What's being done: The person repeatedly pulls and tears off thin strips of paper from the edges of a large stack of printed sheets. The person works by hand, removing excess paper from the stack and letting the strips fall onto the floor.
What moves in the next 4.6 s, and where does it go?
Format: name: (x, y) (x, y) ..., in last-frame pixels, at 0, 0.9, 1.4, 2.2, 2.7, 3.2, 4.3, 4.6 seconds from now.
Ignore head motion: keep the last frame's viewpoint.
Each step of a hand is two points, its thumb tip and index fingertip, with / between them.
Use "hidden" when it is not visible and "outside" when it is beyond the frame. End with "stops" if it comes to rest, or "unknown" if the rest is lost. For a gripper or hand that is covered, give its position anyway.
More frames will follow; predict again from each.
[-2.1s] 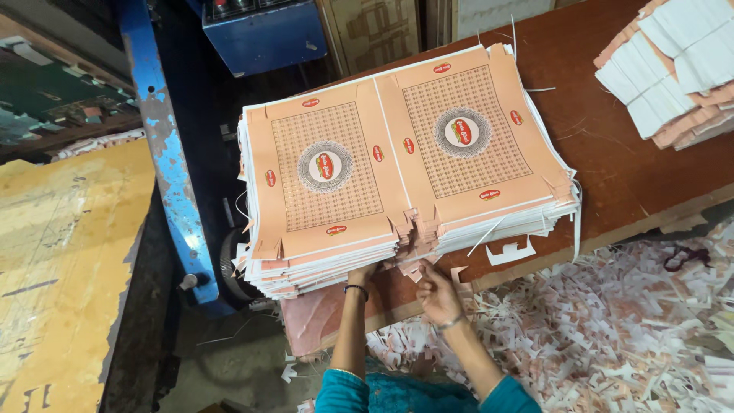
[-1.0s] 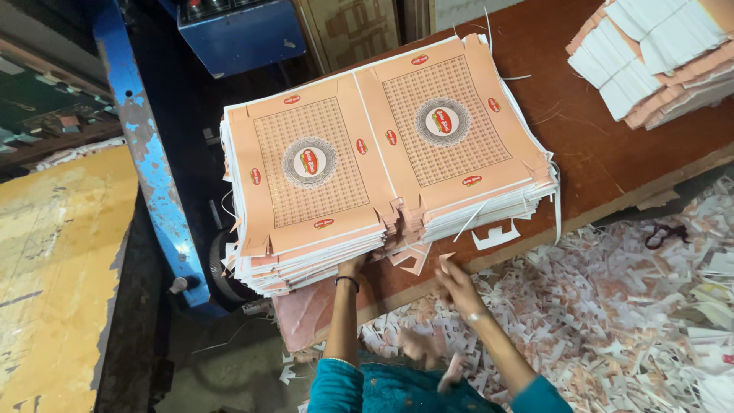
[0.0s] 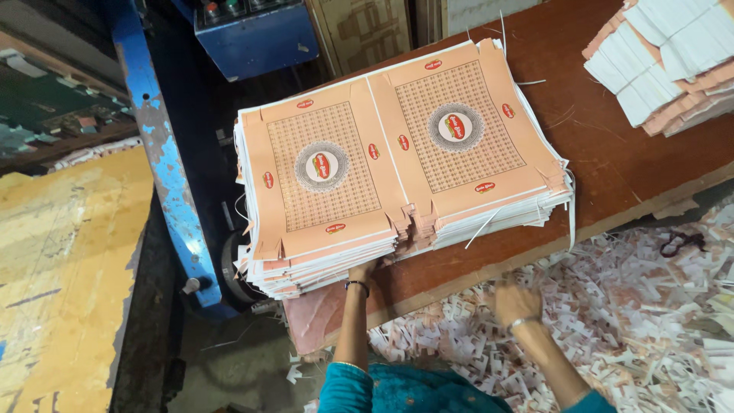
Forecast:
left hand: (380, 243)/(380, 246) (379, 242)/(379, 244) (382, 241)/(375, 241) (379, 243)/(380, 247) (381, 245)/(377, 246) (380, 244)/(384, 253) (416, 297)/(415, 289) (416, 266)/(408, 264)
right hand: (479, 293)/(497, 285) (414, 259)/(419, 250) (407, 246)/(402, 256) (427, 268)/(423, 255) (406, 254)/(405, 251) (403, 318)/(397, 303) (424, 270)/(418, 252) (425, 271)/(428, 267)

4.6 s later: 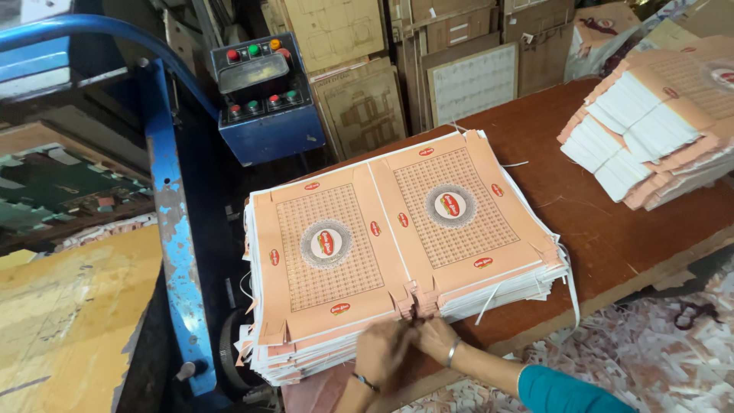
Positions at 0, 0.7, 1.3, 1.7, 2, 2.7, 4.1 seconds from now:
left hand: (411, 333)/(403, 330) (399, 293)/(377, 276) (359, 349)/(358, 343) (360, 339)/(359, 341) (361, 342)/(360, 335) stops
right hand: (422, 337)/(425, 334) (416, 340)/(410, 332) (427, 331)/(425, 313) (405, 316)/(401, 323) (411, 340)/(415, 354) (401, 313)/(398, 321) (406, 321)/(404, 322)

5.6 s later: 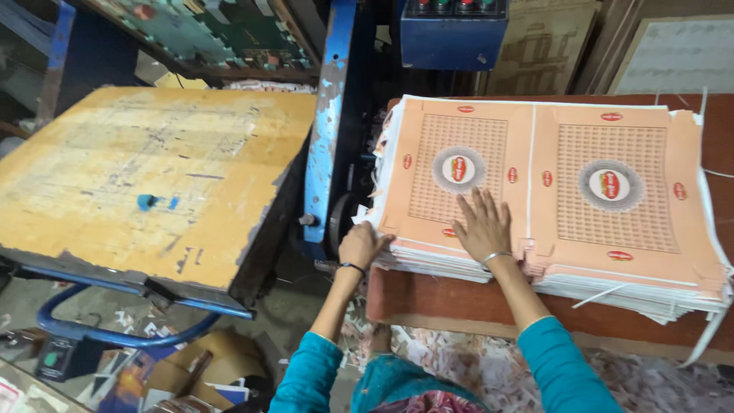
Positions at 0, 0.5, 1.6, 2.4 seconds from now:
roll of tape: hidden hidden outside (181, 131)
left hand: (391, 237)/(368, 237) (386, 242)/(383, 252) outside/(56, 185) (190, 134)/(162, 120)
right hand: (453, 224)/(461, 197) (419, 217)/(429, 191) (424, 205)/(431, 181) (401, 189)/(408, 164)

